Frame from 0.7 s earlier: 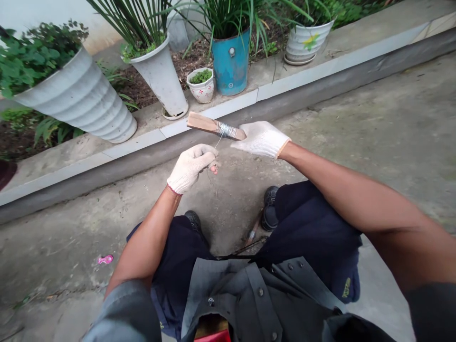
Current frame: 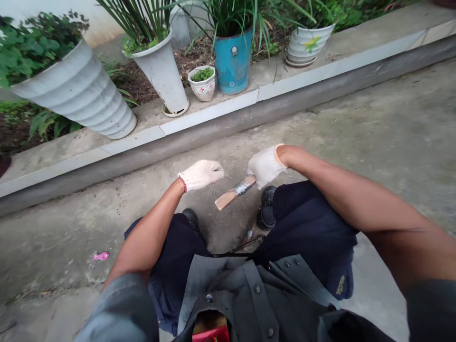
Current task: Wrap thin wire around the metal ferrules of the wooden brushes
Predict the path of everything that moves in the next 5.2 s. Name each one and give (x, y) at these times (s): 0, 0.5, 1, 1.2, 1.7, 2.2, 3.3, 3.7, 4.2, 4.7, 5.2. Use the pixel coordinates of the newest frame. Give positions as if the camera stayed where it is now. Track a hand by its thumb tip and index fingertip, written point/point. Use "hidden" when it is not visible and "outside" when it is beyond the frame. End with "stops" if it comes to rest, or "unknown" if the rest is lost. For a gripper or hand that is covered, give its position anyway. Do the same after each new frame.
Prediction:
wooden brush with wire-wrapped ferrule: (247, 183) (244, 152) (234, 141) (233, 143) (239, 182) (246, 174) (246, 184) (233, 154) (237, 156) (244, 165) (229, 152)
darker wooden brush with wire: (252, 231) (252, 231) (252, 231) (252, 231) (252, 231) (252, 231) (252, 231) (252, 231) (244, 221) (242, 213) (239, 213)
thin metal wire: (231, 181) (228, 166) (225, 153) (224, 155) hidden hidden (234, 182) (227, 163) (226, 163) (224, 163) (222, 163)
left hand: (222, 176)/(220, 181) (229, 168)/(225, 173) (228, 169)/(230, 171) (228, 172)/(230, 173) (226, 187)/(224, 190) (235, 186)/(231, 190) (230, 180)/(222, 186) (230, 174)/(225, 183) (229, 176)/(224, 183) (225, 171)/(218, 180) (229, 174)/(226, 183)
right hand: (248, 184)/(250, 179) (249, 155)/(250, 152) (238, 147)/(244, 144) (237, 154)/(244, 150) (254, 191)/(257, 184) (250, 180)/(248, 178) (252, 186)/(254, 182) (241, 160)/(244, 156) (243, 173)/(250, 167) (246, 173)/(248, 167) (232, 165)/(241, 162)

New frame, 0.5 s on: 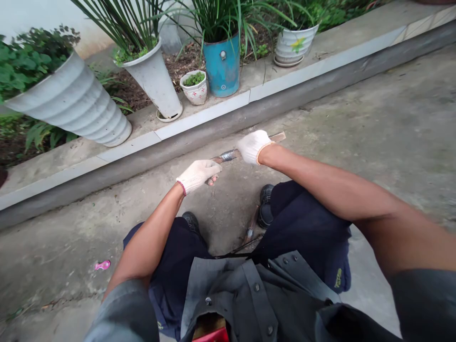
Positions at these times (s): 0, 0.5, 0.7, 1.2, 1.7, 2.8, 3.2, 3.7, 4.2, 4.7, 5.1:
wooden brush with wire-wrapped ferrule: (238, 153) (227, 143) (226, 146) (233, 183) (241, 174) (242, 185) (227, 155) (229, 158) (239, 166) (222, 154) (237, 188)
darker wooden brush with wire: (252, 228) (252, 228) (252, 228) (252, 228) (252, 228) (252, 228) (252, 228) (241, 221) (238, 213) (235, 214) (235, 216)
thin metal wire: (222, 168) (219, 155) (218, 158) hidden hidden (229, 183) (221, 165) (220, 165) (218, 165) (216, 165) (224, 184)
left hand: (223, 170)/(220, 175) (223, 171)/(224, 173) (223, 173)/(225, 175) (222, 189)/(219, 191) (231, 187)/(227, 191) (225, 181)/(218, 187) (225, 176)/(220, 185) (224, 178)/(220, 185) (220, 173)/(214, 182) (223, 176)/(221, 184) (220, 182)/(211, 189)
right hand: (243, 156)/(243, 153) (232, 149)/(238, 146) (230, 155)/(237, 151) (248, 191)/(251, 184) (245, 180)/(244, 178) (247, 186)/(249, 182) (235, 161)/(238, 157) (236, 174)/(243, 168) (240, 174)/(242, 168) (226, 167)/(235, 164) (246, 188)/(247, 183)

